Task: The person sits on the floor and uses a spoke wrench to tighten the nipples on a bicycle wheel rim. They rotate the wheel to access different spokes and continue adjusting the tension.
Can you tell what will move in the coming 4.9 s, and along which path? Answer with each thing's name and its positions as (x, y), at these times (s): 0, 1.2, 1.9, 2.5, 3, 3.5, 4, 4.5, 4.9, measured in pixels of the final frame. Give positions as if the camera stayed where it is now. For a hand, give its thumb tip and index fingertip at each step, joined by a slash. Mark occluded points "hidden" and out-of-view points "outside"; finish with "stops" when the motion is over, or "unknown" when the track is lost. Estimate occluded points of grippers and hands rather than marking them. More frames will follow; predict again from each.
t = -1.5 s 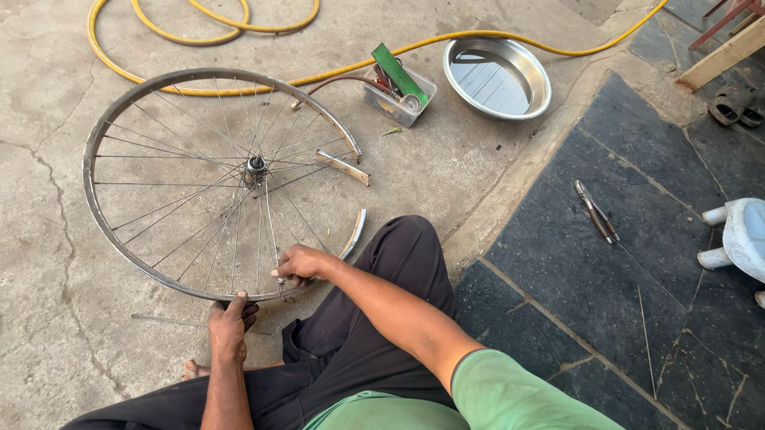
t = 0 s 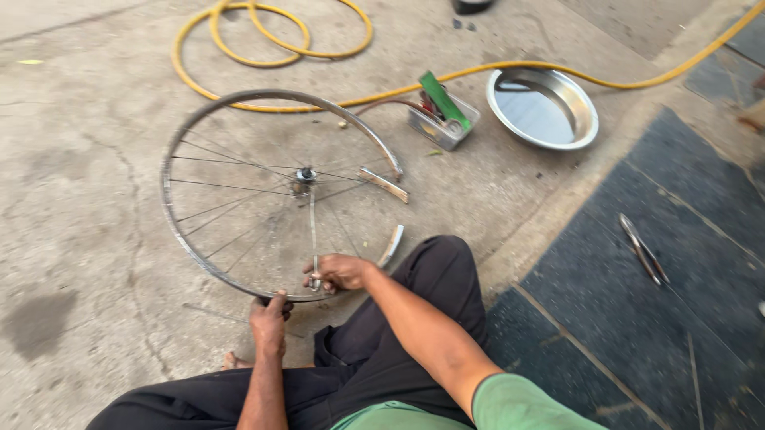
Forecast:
bicycle wheel with broken rim: (287, 193) (301, 197) (301, 202) stops
round metal spoke wrench: (314, 283) (322, 284) (322, 296) (326, 296) (326, 300) (321, 295) (325, 289) (319, 293) (316, 297)
left hand: (281, 290)/(278, 294) (292, 293)/(271, 298) (277, 288)/(268, 283) (278, 286)/(270, 287) (278, 287)/(272, 290) (277, 286)/(270, 287) (268, 293)/(261, 291) (246, 292)/(230, 300) (253, 293)/(227, 298)
right hand: (314, 276)/(305, 270) (316, 278)/(317, 277) (313, 289)/(321, 295) (320, 295)/(326, 291) (318, 298)/(329, 291) (321, 292)/(317, 282) (323, 287)/(318, 283) (318, 289)/(311, 277) (315, 293)/(317, 287)

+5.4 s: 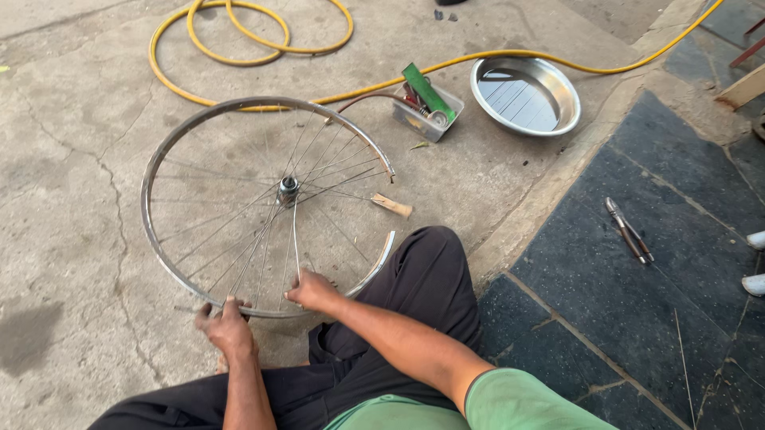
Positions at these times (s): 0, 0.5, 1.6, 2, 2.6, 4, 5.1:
bicycle wheel with broken rim: (273, 203) (276, 206) (267, 221) stops
round metal spoke wrench: (299, 301) (290, 305) (285, 305) (288, 309) (290, 307) (286, 310) (283, 308)
right hand: (286, 298)/(295, 284) (283, 304)/(288, 300) (281, 302)/(279, 304) (278, 308)/(287, 309) (280, 304)/(294, 300) (268, 306)/(282, 302) (268, 306)/(277, 305)

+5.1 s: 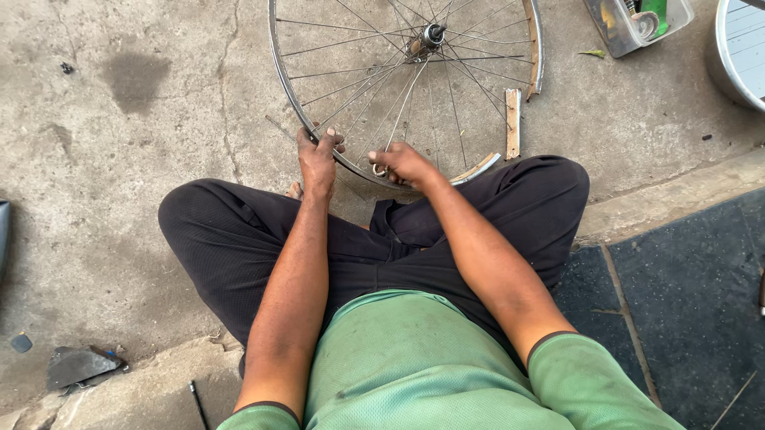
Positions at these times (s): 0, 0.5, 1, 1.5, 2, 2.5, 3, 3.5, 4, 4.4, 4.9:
right hand: (369, 158)/(374, 160) (368, 152)/(372, 155) (379, 158)/(377, 161) (366, 153)/(389, 139) (371, 154)/(390, 148) (369, 161)/(376, 159) (373, 162)/(390, 169) (368, 157)/(388, 172) (383, 161)/(373, 157) (372, 161)/(373, 165) (369, 156)/(370, 156)

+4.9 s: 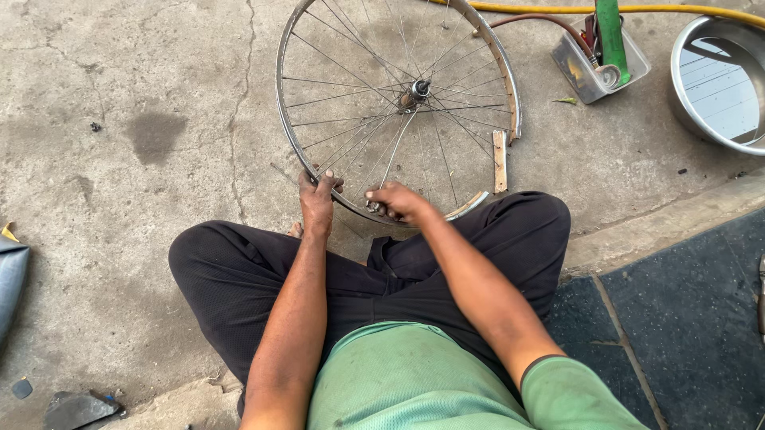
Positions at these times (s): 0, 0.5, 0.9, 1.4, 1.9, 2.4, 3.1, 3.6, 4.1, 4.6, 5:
round metal spoke wrench: (374, 205) (374, 207) (373, 204) (373, 207) (371, 197) (370, 195) (369, 192) (371, 195) (375, 186) (375, 185) (379, 179)
left hand: (328, 173)/(318, 168) (326, 173)/(316, 166) (328, 174)/(316, 167) (325, 172)/(317, 168) (350, 207)/(345, 203) (360, 208)/(349, 204) (356, 204)/(351, 202) (363, 208)/(355, 206) (364, 207)/(355, 207) (362, 208)/(358, 212) (349, 200)/(355, 213)
right hand: (366, 198)/(368, 198) (372, 197)/(367, 198) (365, 195)/(369, 200) (370, 200)/(370, 205) (374, 192)/(366, 188) (374, 190)/(366, 190) (373, 184)/(367, 182) (373, 189)/(369, 191) (376, 175)/(373, 179) (375, 175)/(373, 178) (384, 171)/(381, 168)

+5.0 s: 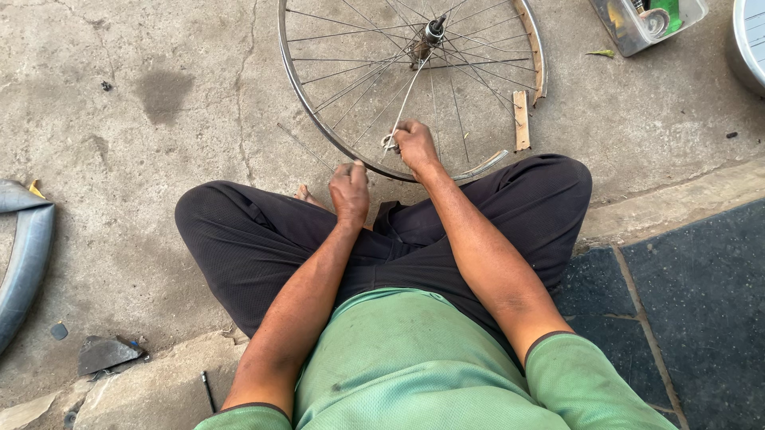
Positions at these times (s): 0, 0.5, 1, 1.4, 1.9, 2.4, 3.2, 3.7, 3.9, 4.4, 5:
bicycle wheel with broken rim: (414, 54) (414, 51) (411, 61) (411, 60) (412, 62) (414, 60) (423, 68) (420, 71) (423, 72) (415, 65) (425, 66)
round metal spoke wrench: (390, 142) (388, 122) (403, 158) (384, 156) (382, 159) (380, 164) (377, 174) stops
left hand: (357, 164)/(363, 177) (349, 147)/(327, 139) (340, 148)/(344, 153) (367, 163)/(365, 173) (363, 160)/(361, 166) (358, 161)/(361, 168) (369, 172)/(369, 170) (364, 172)/(366, 169) (363, 176)/(365, 174) (362, 171)/(360, 171) (368, 172)/(364, 177)
right hand: (395, 133)/(392, 130) (393, 116)/(390, 109) (412, 149)/(413, 148) (390, 152)/(385, 150) (387, 150)/(383, 155) (385, 156)/(376, 160) (372, 165)/(393, 166) (382, 163)/(384, 176) (383, 168)/(382, 181) (380, 161)/(379, 175) (384, 161)/(387, 178)

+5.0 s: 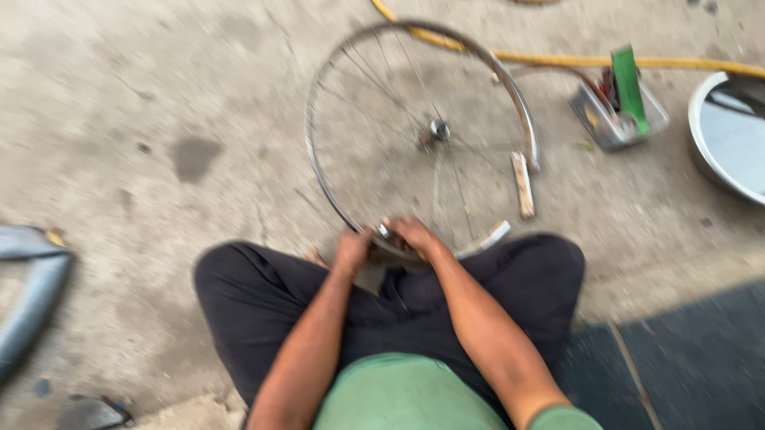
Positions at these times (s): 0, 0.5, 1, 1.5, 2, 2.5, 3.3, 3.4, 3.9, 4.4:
bicycle wheel with broken rim: (424, 141) (428, 150) (428, 148) (418, 137) (419, 137) (420, 138) (421, 134) (421, 133) (422, 129) (407, 110)
round metal spoke wrench: (384, 229) (385, 233) (383, 231) (378, 224) (382, 226) (374, 225) (377, 210) (377, 209) (369, 198) (348, 171)
left hand: (371, 230)/(368, 234) (373, 230)/(365, 232) (373, 225)/(368, 229) (367, 225)/(365, 234) (372, 224)/(365, 225) (363, 222)/(357, 224) (374, 212)/(372, 208) (374, 211)/(373, 208) (364, 197)/(372, 200) (336, 169)/(349, 172)
right hand: (386, 221)/(389, 236) (384, 216)/(387, 225) (435, 189)/(438, 195) (413, 200)/(424, 207) (412, 197)/(415, 198) (430, 195)/(432, 193) (435, 190)/(438, 189) (444, 178)/(447, 178) (417, 292)/(413, 281) (444, 203)/(459, 181)

